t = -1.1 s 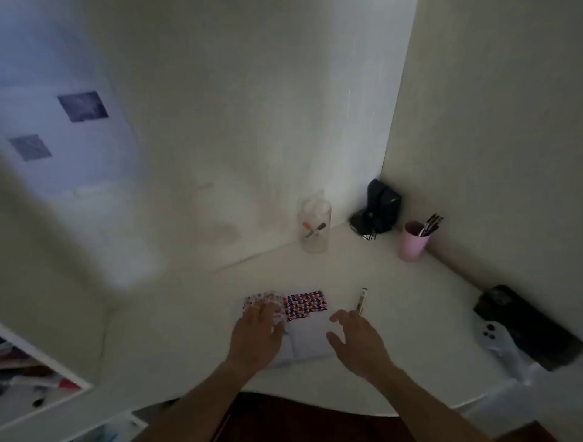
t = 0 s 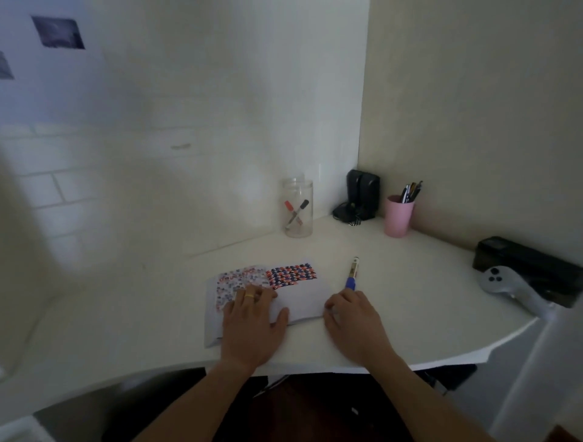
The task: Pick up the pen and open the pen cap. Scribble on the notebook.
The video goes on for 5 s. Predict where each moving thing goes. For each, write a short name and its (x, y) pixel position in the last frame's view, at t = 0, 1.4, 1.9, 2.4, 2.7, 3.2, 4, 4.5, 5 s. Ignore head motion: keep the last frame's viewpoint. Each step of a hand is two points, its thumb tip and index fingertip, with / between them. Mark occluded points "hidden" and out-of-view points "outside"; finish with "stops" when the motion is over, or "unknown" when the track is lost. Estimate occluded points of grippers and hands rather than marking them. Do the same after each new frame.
white marker with blue end: (353, 272) (309, 247) (312, 247) (312, 245) (329, 245) (328, 260) stops
blue marker cap: (351, 283) (285, 255) (285, 255) (287, 255) (270, 253) (274, 271) stops
left hand: (284, 311)/(273, 303) (290, 263)/(287, 252) (291, 257)/(291, 260) (284, 250)/(286, 259) (278, 263)/(274, 258) (281, 275)/(286, 269) stops
right hand: (327, 311)/(328, 310) (296, 249)/(295, 249) (295, 244)/(295, 257) (294, 242)/(291, 255) (313, 239)/(309, 250) (304, 267)/(304, 268) (303, 270)/(307, 272) stops

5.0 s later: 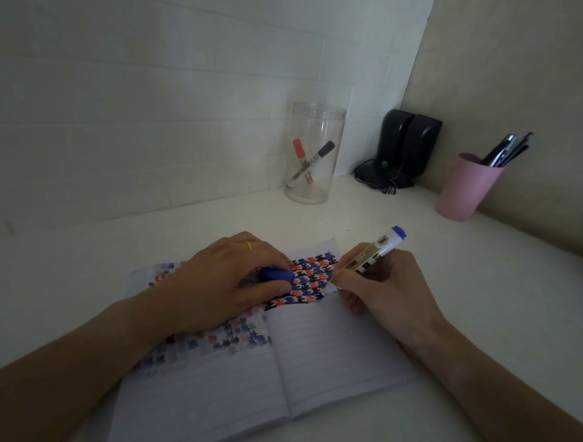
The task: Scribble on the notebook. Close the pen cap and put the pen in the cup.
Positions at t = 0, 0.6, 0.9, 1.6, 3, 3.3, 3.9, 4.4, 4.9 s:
white marker with blue end: (367, 258) (389, 242) (372, 243) (347, 243) (327, 275) (314, 264) (340, 69) (316, 147) (316, 161)
blue marker cap: (276, 275) (276, 275) (278, 278) (274, 248) (317, 226) (340, 241) (364, 52) (319, 126) (304, 137)
left hand: (291, 282)/(297, 267) (290, 282)/(298, 266) (281, 279)/(297, 267) (273, 260)/(277, 236) (281, 235)/(282, 193) (275, 240)/(278, 207) (256, 232)/(256, 202) (258, 232)/(259, 203) (264, 246)/(268, 223)
right hand: (335, 274)/(336, 277) (351, 252)/(348, 258) (356, 243)/(344, 235) (355, 246)/(342, 237) (330, 265)/(320, 219) (331, 251)/(330, 229) (349, 69)/(379, 37) (326, 90)/(327, 101) (329, 219)/(329, 210)

